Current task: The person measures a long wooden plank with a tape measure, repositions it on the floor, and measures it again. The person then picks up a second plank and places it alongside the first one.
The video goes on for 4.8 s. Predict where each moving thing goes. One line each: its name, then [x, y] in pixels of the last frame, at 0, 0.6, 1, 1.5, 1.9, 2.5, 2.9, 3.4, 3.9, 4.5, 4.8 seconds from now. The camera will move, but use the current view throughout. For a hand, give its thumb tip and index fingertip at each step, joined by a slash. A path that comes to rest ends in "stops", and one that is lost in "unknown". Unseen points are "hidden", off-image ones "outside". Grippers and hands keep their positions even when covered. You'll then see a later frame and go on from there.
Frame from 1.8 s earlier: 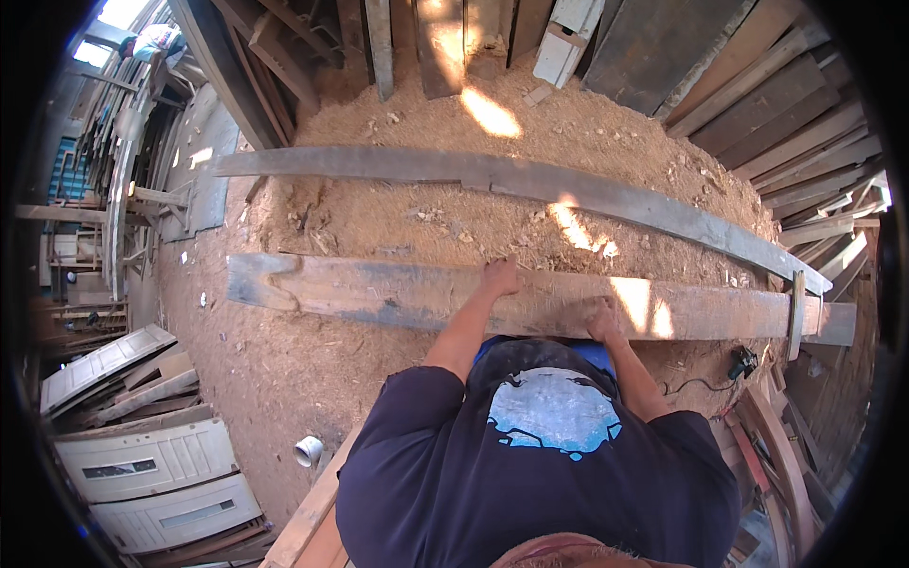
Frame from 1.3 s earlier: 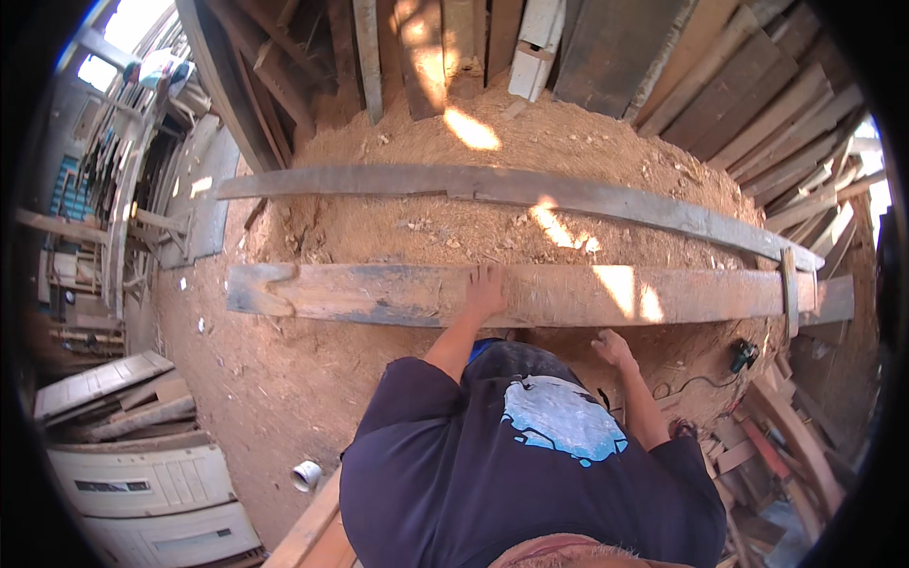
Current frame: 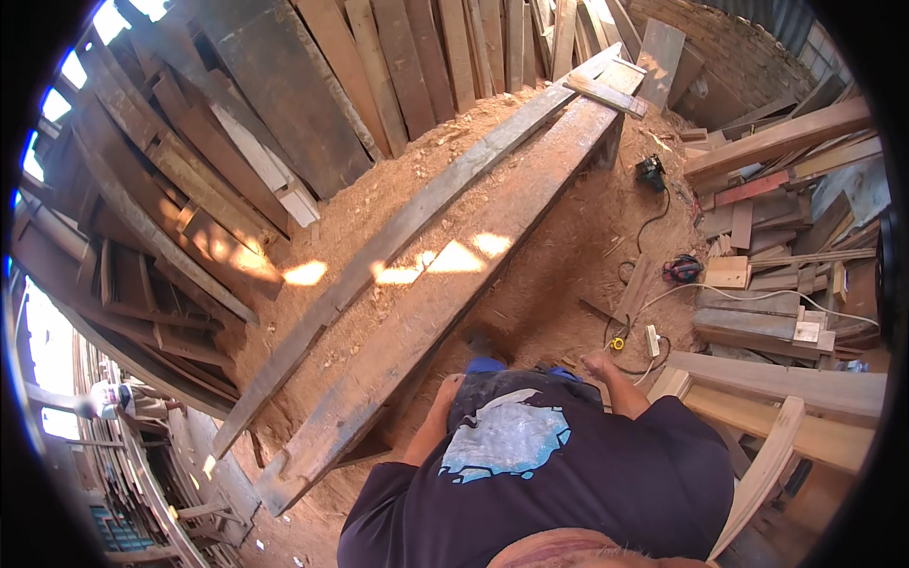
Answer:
left hand: [470, 373]/[469, 376] [489, 297]/[481, 274] [486, 286]/[475, 278] [490, 270]/[480, 281] [514, 247]/[494, 254] [509, 255]/[499, 253] [516, 242]/[503, 246] [531, 262]/[530, 268] [518, 275]/[515, 281] [520, 285]/[521, 294] [521, 291]/[523, 301]
right hand: [580, 357]/[585, 367] [584, 302]/[586, 314] [591, 296]/[598, 304] [615, 208]/[622, 217] [602, 188]/[604, 179] [553, 195]/[548, 193] [557, 186]/[552, 186] [556, 185]/[551, 187] [555, 197]/[557, 203] [575, 223]/[580, 223] [570, 230]/[576, 228]

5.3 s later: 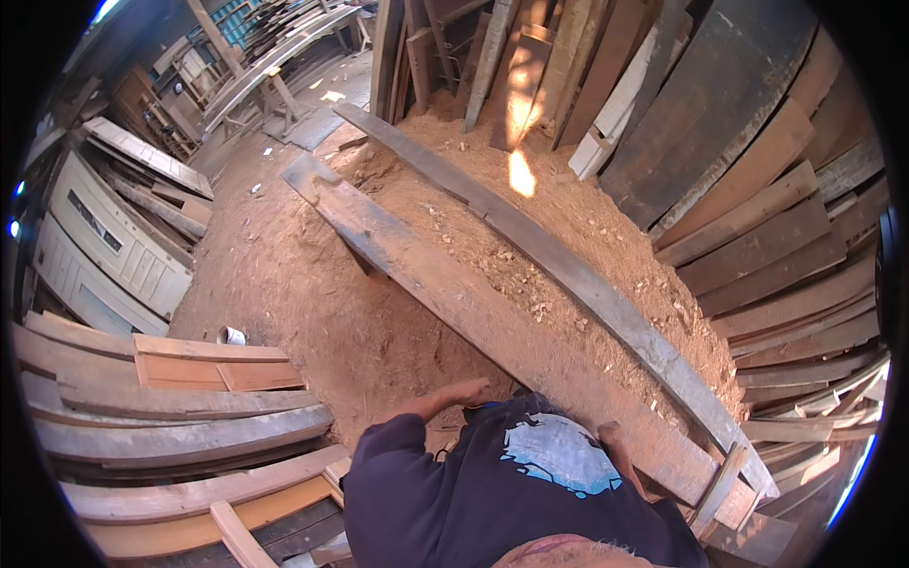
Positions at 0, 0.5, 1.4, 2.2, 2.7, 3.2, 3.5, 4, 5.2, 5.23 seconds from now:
left hand: [487, 405]/[487, 389] [469, 462]/[504, 408] unknown
right hand: [595, 431]/[597, 430] [611, 444]/[610, 440] [594, 437]/[601, 437] [584, 495]/[579, 499] [587, 521]/[577, 523] [545, 531]/[534, 530] [568, 536]/[558, 532] [574, 524]/[564, 521] [579, 518]/[568, 517] [578, 517]/[567, 517]

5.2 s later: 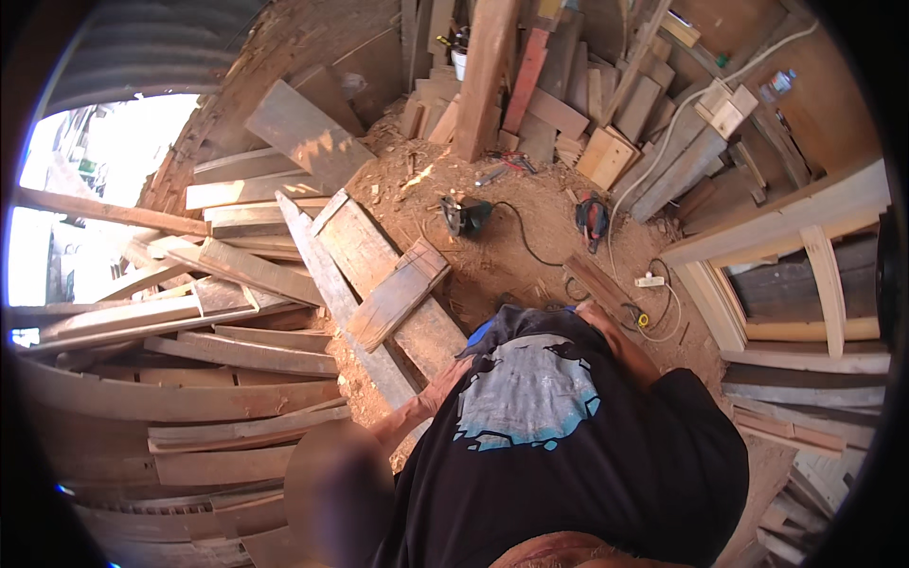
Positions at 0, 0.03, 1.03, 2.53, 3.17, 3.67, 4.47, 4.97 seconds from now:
right hand: [568, 319]/[575, 318] [569, 321]/[576, 318] [572, 302]/[578, 306] [571, 188]/[576, 193] [462, 88]/[471, 90] [459, 55]/[463, 56] [465, 32]/[471, 35] [478, 29]/[488, 30]

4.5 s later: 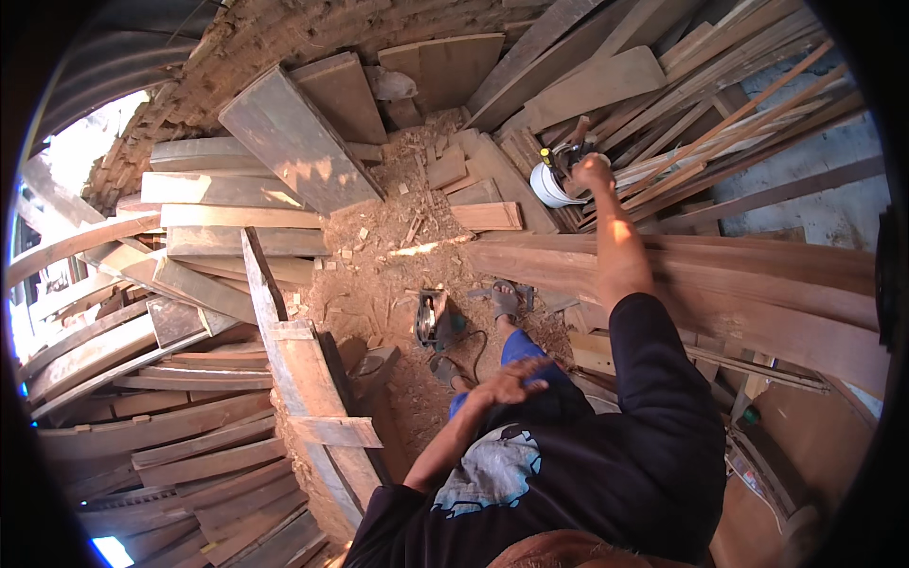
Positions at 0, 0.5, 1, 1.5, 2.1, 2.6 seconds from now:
wide metal chisel with wooden handle: hidden hidden hidden hidden [614, 165] [400, 271]
left hand: [540, 386]/[541, 360] [556, 408]/[563, 384] [553, 410]/[559, 385] [550, 410]/[556, 385] [531, 391]/[535, 371] [385, 369]/[383, 342]
right hand: [583, 163]/[587, 165] [604, 153]/[612, 158] [604, 182]/[609, 181] [597, 181]/[605, 170] [623, 162]/[639, 150] [461, 292]/[465, 300]

